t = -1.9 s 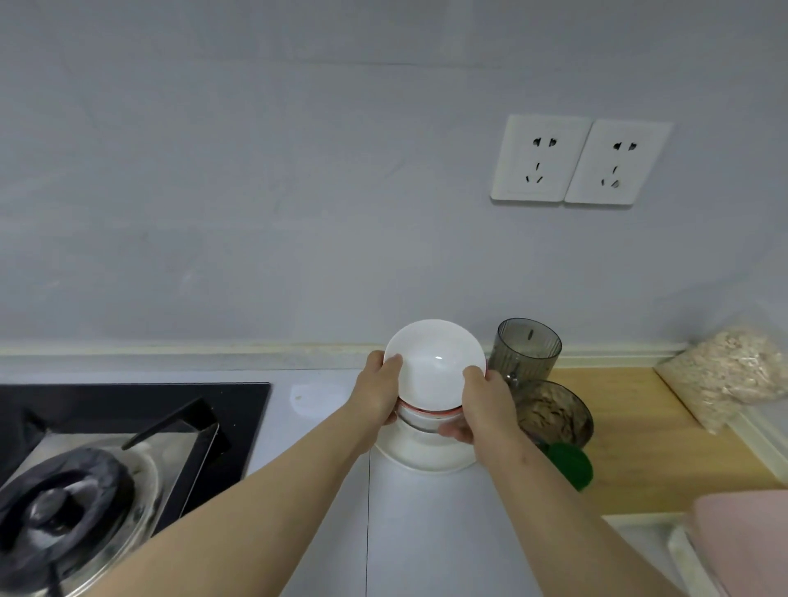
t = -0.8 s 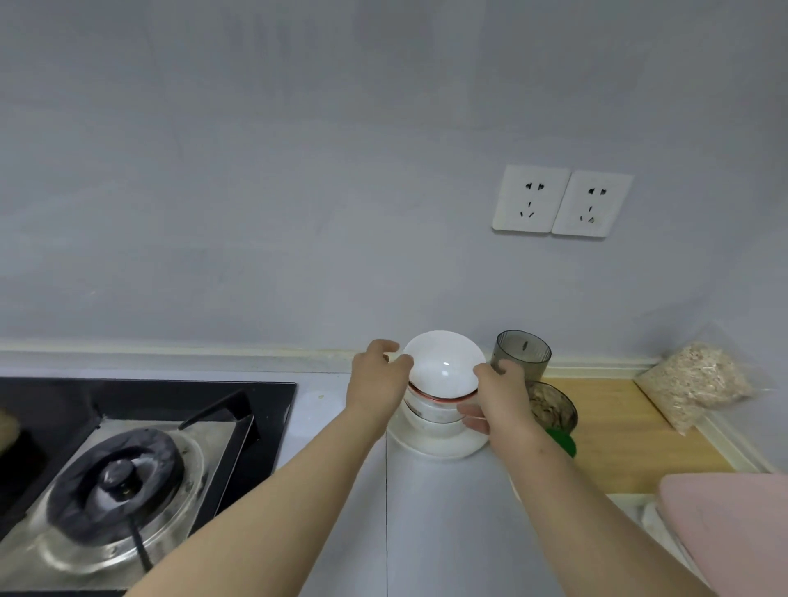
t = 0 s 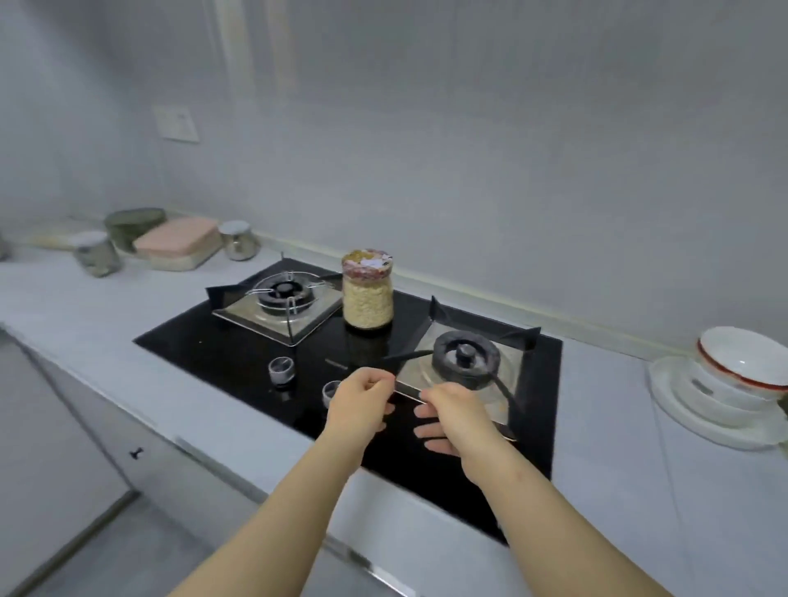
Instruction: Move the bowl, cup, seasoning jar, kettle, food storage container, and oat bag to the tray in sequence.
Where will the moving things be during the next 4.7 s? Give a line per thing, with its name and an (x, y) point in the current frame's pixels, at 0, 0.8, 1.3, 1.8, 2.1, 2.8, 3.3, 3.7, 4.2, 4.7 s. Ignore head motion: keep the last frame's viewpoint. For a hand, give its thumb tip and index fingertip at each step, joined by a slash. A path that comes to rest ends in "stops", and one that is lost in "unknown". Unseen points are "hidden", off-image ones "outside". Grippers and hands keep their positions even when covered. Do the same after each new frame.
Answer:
green ribbed cup: hidden outside outside outside outside outside (21, 252) (26, 252) (21, 253) (16, 252)
white-lidded seasoning jar with lumps: (95, 252) (95, 252) (95, 252) (95, 252) (95, 252) (95, 252) (95, 252) (95, 252) (93, 248) (77, 254)
left hand: (389, 379)/(399, 378) outside outside outside outside outside (11, 253)/(12, 257) (7, 250)/(7, 258) outside outside
right hand: (425, 389)/(418, 391) outside outside outside outside outside (37, 251)/(30, 250) (81, 245)/(103, 246) (70, 251)/(58, 252) (50, 249)/(44, 257)

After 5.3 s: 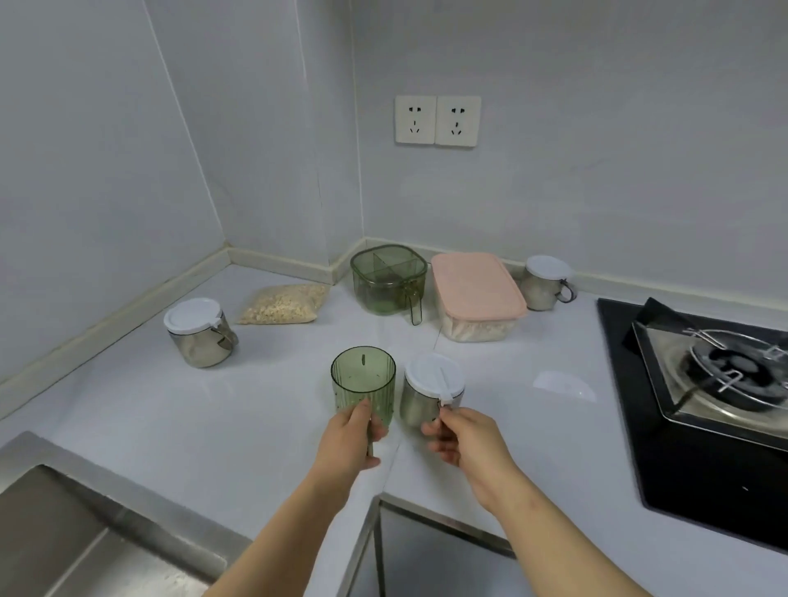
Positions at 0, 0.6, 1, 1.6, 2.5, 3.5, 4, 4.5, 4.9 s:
green ribbed cup: (364, 384) (691, 463) outside outside outside outside outside outside outside
white-lidded seasoning jar with lumps: (432, 390) (786, 518) outside hidden outside outside outside outside outside
left hand: (364, 403)/(377, 421) (705, 499)/(733, 538) outside unknown
right hand: (443, 413)/(431, 426) outside outside unknown

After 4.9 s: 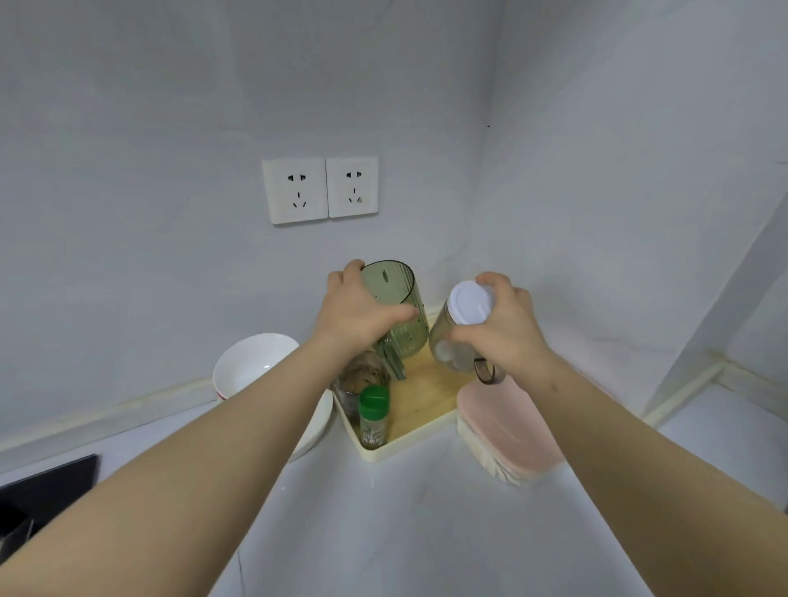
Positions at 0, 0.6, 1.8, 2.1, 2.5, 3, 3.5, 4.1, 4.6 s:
green ribbed cup: (396, 305) (400, 309) (388, 329) (391, 328) (394, 330) (388, 321) stops
white-lidded seasoning jar with lumps: (463, 325) (447, 319) (434, 344) (441, 344) (435, 347) (400, 355) stops
left hand: (414, 303)/(363, 254) (416, 303)/(380, 274) (405, 329)/(405, 309) (406, 321)/(394, 332) (399, 301)/(388, 303) (372, 321)/(373, 310) (359, 326)/(359, 312) (355, 392)/(353, 386) (357, 379)/(350, 372)
right hand: (449, 329)/(473, 272) (439, 319)/(450, 281) (428, 350)/(433, 310) (434, 352)/(439, 308) (430, 358)/(428, 312) (395, 369)/(394, 324) (395, 369)/(395, 325) (398, 372)/(401, 333) (402, 370)/(400, 338)

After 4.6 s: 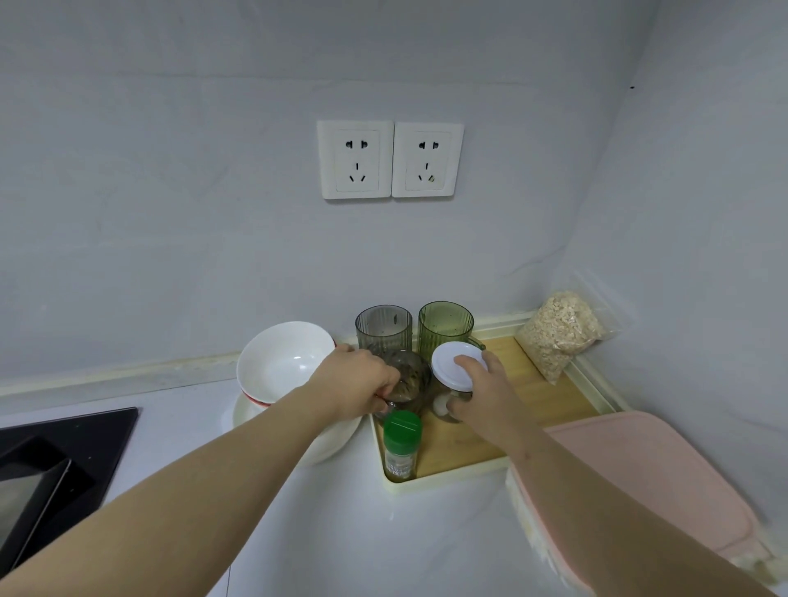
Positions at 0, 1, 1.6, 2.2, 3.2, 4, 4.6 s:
white-lidded seasoning jar with lumps: (454, 379) (458, 377) (450, 382) (458, 395) (455, 386) (483, 374) (483, 374)
left hand: (392, 396)/(385, 386) (397, 373)/(401, 346) (413, 356)/(406, 323) (422, 378)/(422, 342) (436, 394)/(418, 330) (345, 351)/(347, 325) outside/(95, 547)
right hand: (449, 396)/(453, 354) (447, 403)/(462, 363) (437, 385)/(451, 343) (444, 399)/(452, 351) (438, 384)/(453, 346) (382, 373)/(398, 342) outside/(211, 536)

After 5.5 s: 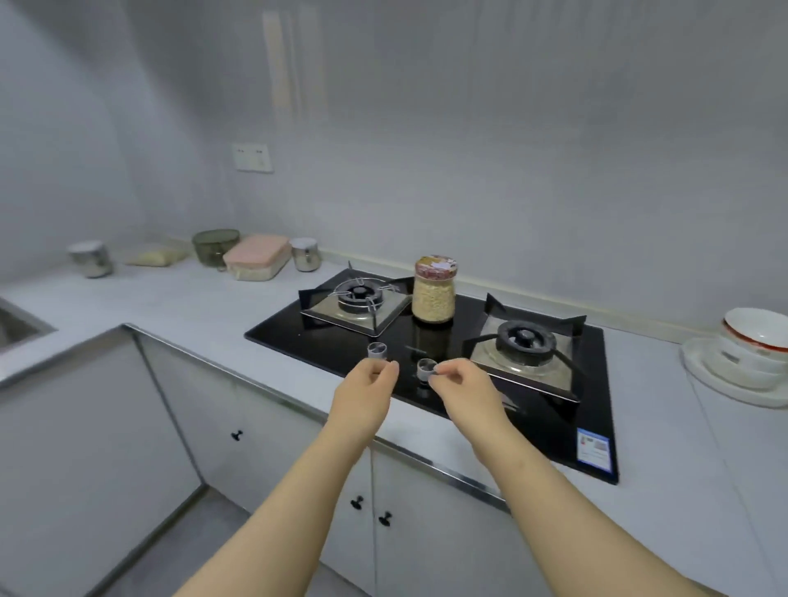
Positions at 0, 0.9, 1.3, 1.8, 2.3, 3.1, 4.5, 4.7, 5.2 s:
white-lidded seasoning jar: (91, 259) (91, 259) (91, 259) (91, 259) (88, 256) (175, 256) (219, 268) stops
white-lidded seasoning jar: (305, 254) (305, 254) (305, 254) (305, 254) (305, 254) (305, 254) (303, 253) (303, 259) (271, 278)
left hand: (392, 355)/(397, 363) (158, 294)/(166, 297) (147, 268)/(153, 268) (99, 256)/(104, 257) (101, 254)/(104, 254) (169, 263)/(171, 263) (211, 276)/(214, 274) (211, 275)/(213, 274) (207, 275)/(207, 274)
right hand: (433, 371)/(431, 361) (196, 300)/(197, 297) (188, 272)/(188, 271) (150, 260)/(152, 260) (146, 260)/(146, 259) (205, 270)/(200, 266) (297, 255)/(295, 258) (290, 257)/(290, 260) (254, 281)/(245, 281)

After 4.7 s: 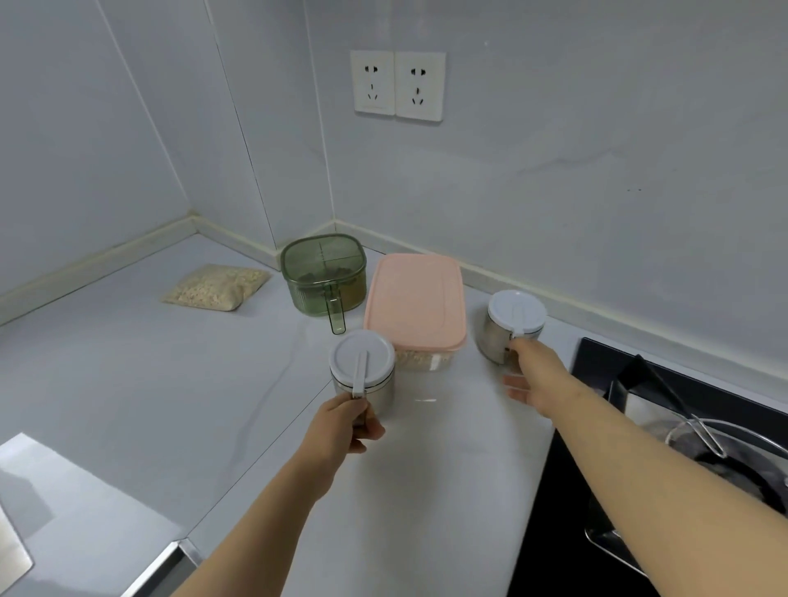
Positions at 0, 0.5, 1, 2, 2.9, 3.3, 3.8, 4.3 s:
white-lidded seasoning jar: (363, 370) (364, 383) (343, 427) outside hidden hidden hidden hidden
white-lidded seasoning jar: (512, 326) (486, 409) (442, 456) outside hidden hidden hidden hidden
left hand: (356, 404)/(370, 417) (353, 413)/(361, 427) (328, 458)/(336, 477) outside unknown
right hand: (508, 342)/(502, 345) (467, 440)/(455, 454) (413, 494)/(391, 516) outside unknown

